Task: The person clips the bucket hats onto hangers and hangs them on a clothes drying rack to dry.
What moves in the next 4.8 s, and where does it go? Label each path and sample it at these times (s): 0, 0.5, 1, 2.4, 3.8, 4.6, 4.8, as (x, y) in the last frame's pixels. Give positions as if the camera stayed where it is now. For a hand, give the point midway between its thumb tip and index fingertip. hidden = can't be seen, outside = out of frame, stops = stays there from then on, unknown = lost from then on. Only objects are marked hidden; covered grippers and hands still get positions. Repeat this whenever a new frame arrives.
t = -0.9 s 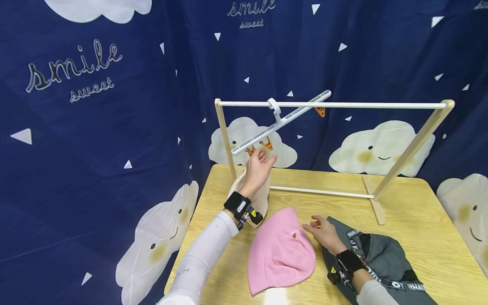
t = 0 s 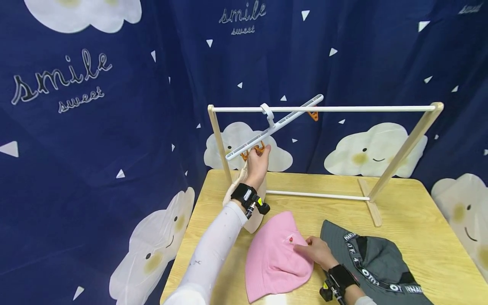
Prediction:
pink bucket hat: (278, 257) (276, 256) (278, 257) (274, 255) (283, 238) (293, 226) (296, 223)
right hand: (302, 247) (300, 249) (300, 248) (299, 244) (297, 217) (302, 205) (302, 202)

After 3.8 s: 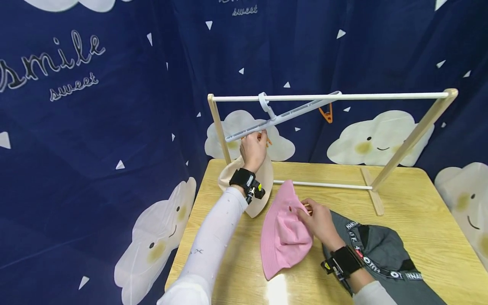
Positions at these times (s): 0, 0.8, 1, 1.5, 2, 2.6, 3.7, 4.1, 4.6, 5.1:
pink bucket hat: (287, 230) (294, 219) (295, 217) (296, 213) (291, 209) (294, 203) (304, 210) (313, 210) (303, 215) (299, 210)
pale blue hanger with orange clips: (276, 120) (275, 120) (276, 120) (276, 120) (277, 121) (280, 122) (288, 125) stops
left hand: (266, 136) (266, 137) (265, 136) (267, 138) (267, 138) (270, 139) (275, 139) stops
right hand: (300, 208) (305, 196) (306, 193) (306, 190) (302, 180) (299, 174) (297, 163) (297, 159) (296, 160) (297, 167)

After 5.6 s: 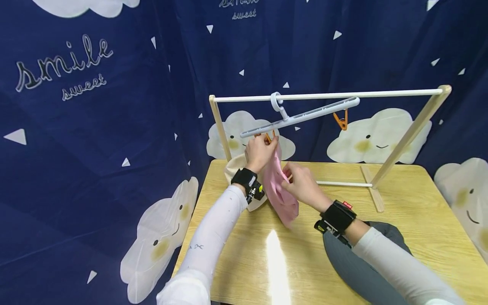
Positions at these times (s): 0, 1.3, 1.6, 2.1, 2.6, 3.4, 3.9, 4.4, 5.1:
pink bucket hat: (280, 187) (274, 164) stops
dark gray bucket hat with lettered band: (365, 260) (365, 260) (365, 260) (365, 260) (365, 260) (365, 260) (365, 260) (372, 245) (374, 245)
left hand: (276, 141) (275, 153) (276, 153) (288, 157) (298, 155) (316, 134) (325, 125) (338, 122) (343, 118)
right hand: (285, 178) (294, 199) (307, 203) (333, 208) (352, 216) (352, 217) (353, 220) (349, 218) (348, 220)

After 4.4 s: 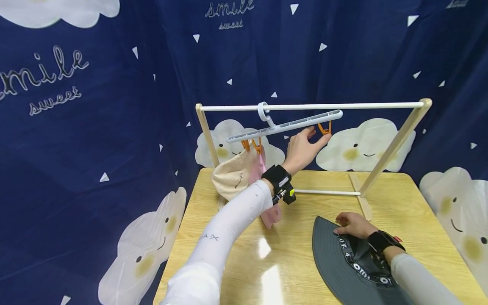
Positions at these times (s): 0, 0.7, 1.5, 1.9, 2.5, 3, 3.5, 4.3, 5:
dark gray bucket hat with lettered band: (358, 263) (358, 263) (360, 265) (360, 266) (363, 267) (365, 262) (366, 256) (369, 251) (364, 240)
left hand: (325, 131) (330, 128) (333, 124) (332, 124) (330, 131) (326, 137) (323, 141) (326, 144) (326, 147)
right hand: (338, 226) (337, 229) (339, 229) (339, 230) (341, 229) (343, 224) (345, 218) (351, 203) (348, 191)

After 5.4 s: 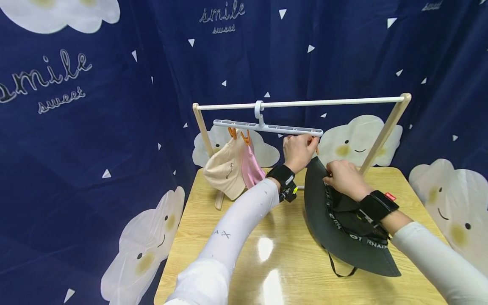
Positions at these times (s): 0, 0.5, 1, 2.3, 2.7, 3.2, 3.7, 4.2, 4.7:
dark gray bucket hat with lettered band: (346, 220) (343, 216) (342, 216) (333, 216) (329, 217) (333, 215) (326, 218) (324, 215) (322, 206)
right hand: (329, 179) (325, 173) (323, 171) (319, 167) (318, 165) (320, 164) (316, 165) stops

